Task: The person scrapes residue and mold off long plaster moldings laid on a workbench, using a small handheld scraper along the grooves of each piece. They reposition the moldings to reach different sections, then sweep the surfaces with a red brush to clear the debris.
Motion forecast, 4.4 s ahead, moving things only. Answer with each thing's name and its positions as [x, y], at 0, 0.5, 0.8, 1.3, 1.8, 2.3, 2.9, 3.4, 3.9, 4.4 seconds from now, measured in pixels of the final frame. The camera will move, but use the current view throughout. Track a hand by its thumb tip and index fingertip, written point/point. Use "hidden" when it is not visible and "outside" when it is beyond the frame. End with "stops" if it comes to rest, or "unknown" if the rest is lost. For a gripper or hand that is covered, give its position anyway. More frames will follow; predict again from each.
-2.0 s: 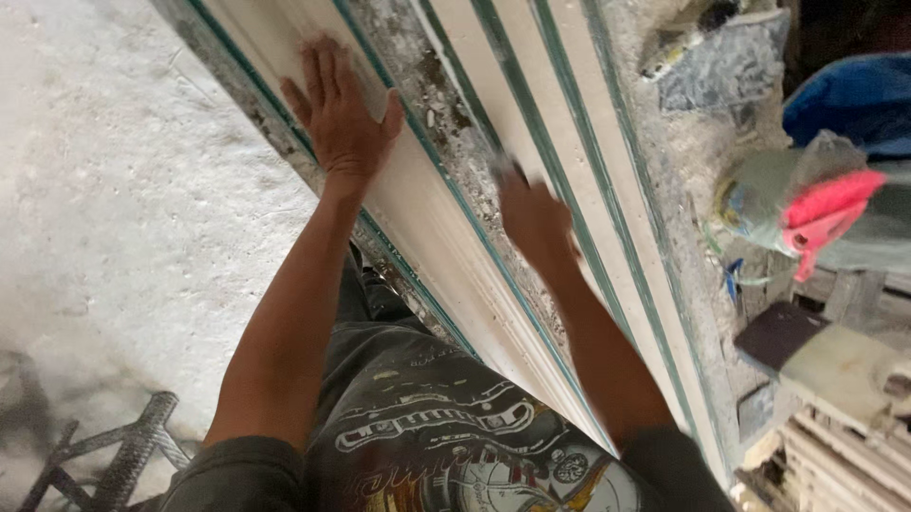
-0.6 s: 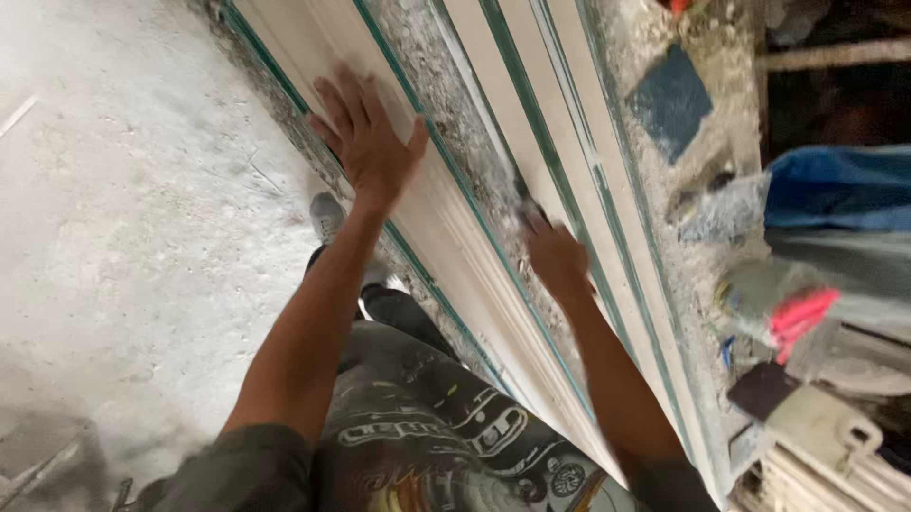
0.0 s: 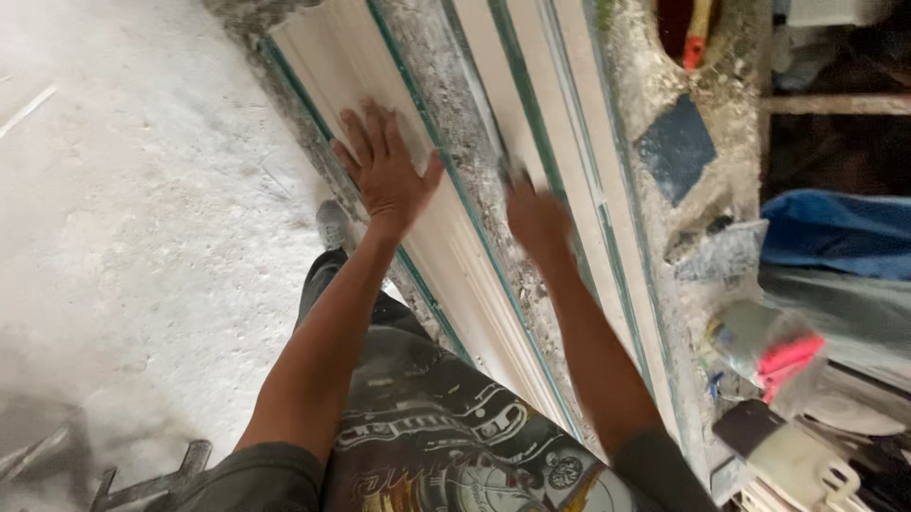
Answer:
small metal scraper with orange-brown handle: [512, 174] [509, 165] [503, 134] [480, 79] [484, 102] [607, 278] [603, 274] [599, 282] [578, 247] [551, 168]
left hand: [433, 147]/[387, 107] [437, 149]/[394, 109] [434, 152]/[393, 112] [434, 153]/[396, 115] [430, 154]/[391, 115] [421, 152]/[366, 110] [401, 153]/[357, 113] [392, 151]/[350, 112] [395, 150]/[349, 110] [413, 193]/[362, 146]
right hand: [509, 188]/[518, 182] [502, 184]/[517, 156] [494, 146]/[506, 135] [475, 93]/[486, 64] [483, 116]/[493, 97] [602, 289]/[611, 274] [591, 274]/[600, 253] [593, 284]/[600, 263] [573, 258]/[578, 235] [547, 181]/[552, 169]

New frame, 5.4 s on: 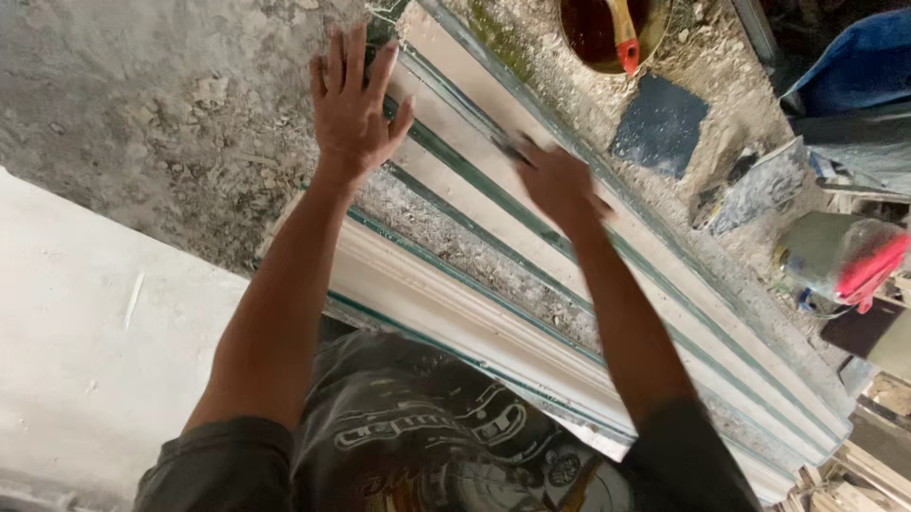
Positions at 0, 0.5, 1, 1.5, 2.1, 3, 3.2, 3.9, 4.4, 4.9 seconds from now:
small metal scraper with orange-brown handle: [518, 154] [513, 159] [518, 159] [531, 180] [469, 120] [460, 119] [450, 109] [430, 84] [423, 85] [450, 121]
left hand: [403, 94]/[390, 42] [406, 102]/[385, 48] [419, 80]/[385, 22] [415, 77]/[390, 24] [406, 76]/[384, 20] [395, 75]/[382, 24] [389, 75]/[375, 26] [386, 78]/[382, 55] [381, 87]/[380, 65] [397, 96]/[399, 67]
right hand: [516, 165]/[517, 143] [514, 177]/[516, 156] [512, 170]/[516, 148] [526, 198]/[532, 175] [470, 143]/[472, 112] [446, 126]/[445, 95] [451, 135]/[453, 107] [425, 99]/[440, 84] [415, 110]/[422, 80] [436, 134]/[444, 113]

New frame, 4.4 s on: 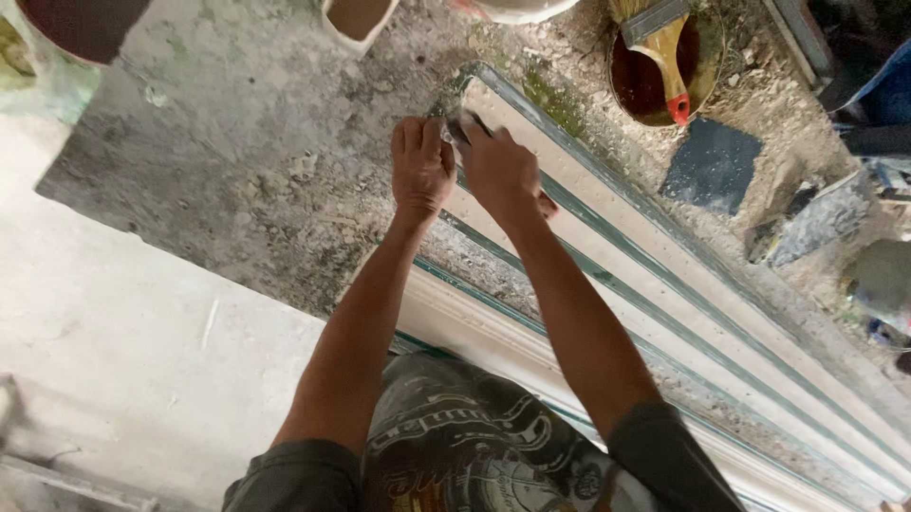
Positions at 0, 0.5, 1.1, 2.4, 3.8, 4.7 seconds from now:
small metal scraper with orange-brown handle: [477, 137] [502, 167] [573, 430] [498, 433] [443, 347] [433, 160]
left hand: [439, 140]/[439, 122] [453, 148]/[456, 123] [372, 195]/[359, 149] [436, 295]/[427, 280] [444, 184]/[453, 137] [517, 141]/[488, 133]
right hand: [470, 160]/[476, 132] [489, 180]/[496, 160] [582, 430]/[570, 423] [488, 440]/[493, 434] [437, 366]/[452, 339] [421, 172]/[428, 151]

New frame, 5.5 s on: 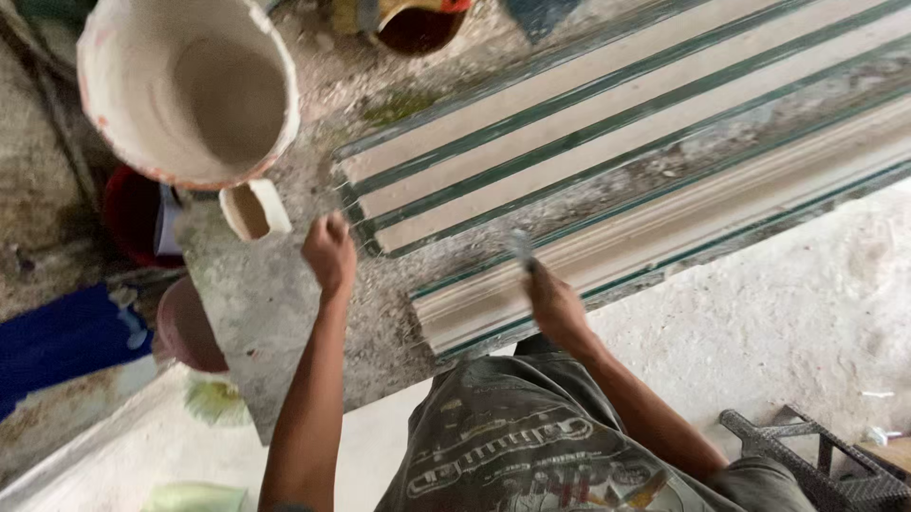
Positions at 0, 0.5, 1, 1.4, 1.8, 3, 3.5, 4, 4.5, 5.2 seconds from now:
small metal scraper with orange-brown handle: [530, 262] [685, 286] [749, 103] outside outside hidden hidden hidden hidden hidden
red plastic hand brush: outside outside outside outside outside [637, 167] [597, 230] [412, 356] [341, 314] [373, 368]
left hand: [334, 209]/[336, 230] [441, 314]/[425, 308] [575, 260]/[531, 223] [612, 122]/[526, 96] [609, 144]/[521, 113] [471, 248]/[450, 230] [384, 306]/[352, 291] [396, 333]/[366, 310] [339, 331]/[295, 315] [367, 334]/[355, 303]
right hand: [529, 277]/[530, 260] [687, 263]/[675, 270] [737, 112]/[741, 95] outside outside [593, 198]/[605, 180] [592, 239]/[601, 217] [415, 366]/[416, 332] [369, 315]/[364, 287] [404, 356]/[413, 342]

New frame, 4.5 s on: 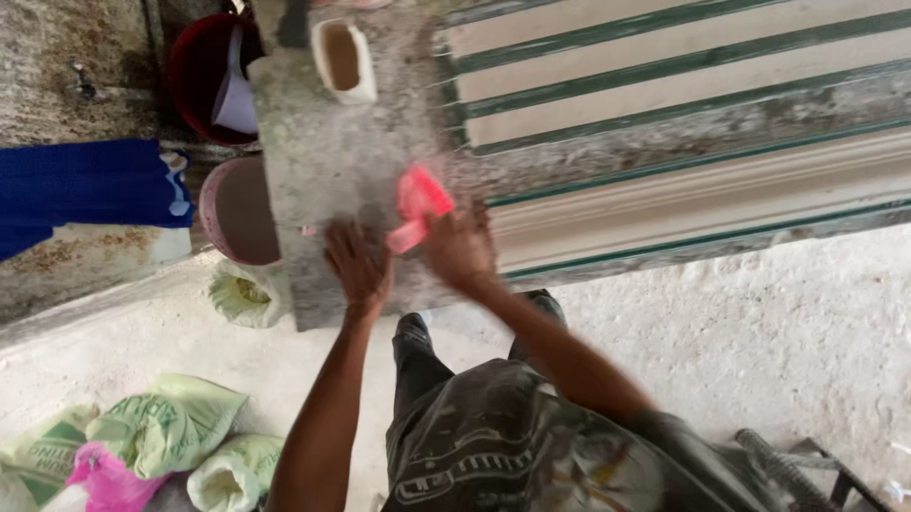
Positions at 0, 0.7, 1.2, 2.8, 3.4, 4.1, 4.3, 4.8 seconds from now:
red plastic hand brush: [421, 203] [465, 264] [389, 225] [410, 229] [283, 307] [577, 231] [592, 219] [485, 4]
left hand: [394, 241]/[353, 213] [423, 249]/[416, 215] [414, 290]/[386, 245] [266, 291]/[256, 276] [268, 260]/[301, 254] [389, 250]/[363, 239] [462, 242]/[449, 225] [435, 182]/[424, 170]
right hand: [433, 227]/[435, 195] [459, 279]/[475, 264] [407, 254]/[398, 227] [414, 250]/[423, 236] [300, 324]/[310, 316] [579, 247]/[577, 244] [604, 223]/[589, 226] [475, 18]/outside

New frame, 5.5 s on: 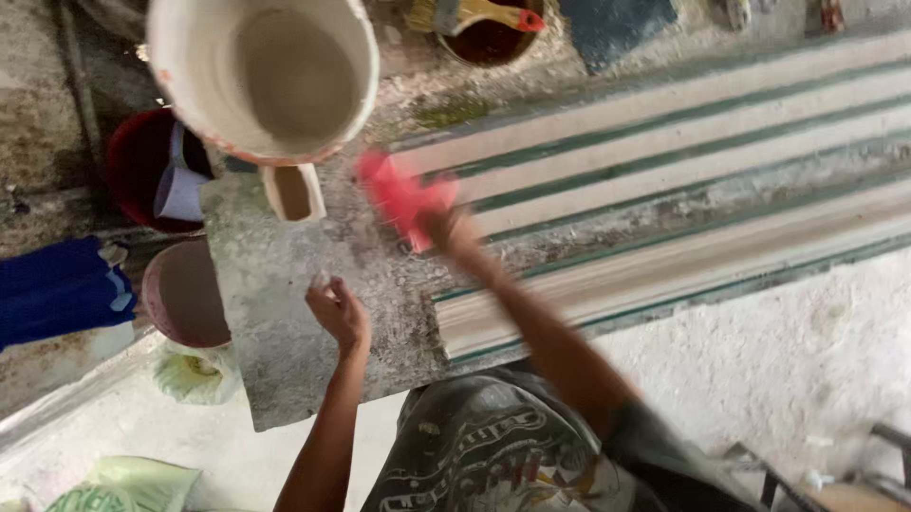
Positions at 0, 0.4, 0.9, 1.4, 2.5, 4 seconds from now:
red plastic hand brush: [404, 198] [765, 87] [879, 76] [757, 137] [684, 223] [826, 206]
left hand: [336, 272]/[317, 266] [394, 266]/[375, 257] [550, 240]/[531, 229] [587, 209]/[562, 196] [527, 280]/[503, 272] [748, 215]/[684, 204]
right hand: [427, 219]/[422, 207] [745, 83]/[750, 69] [883, 71]/[882, 61] [756, 162]/[748, 155] [701, 250]/[694, 239] [839, 222]/[831, 215]

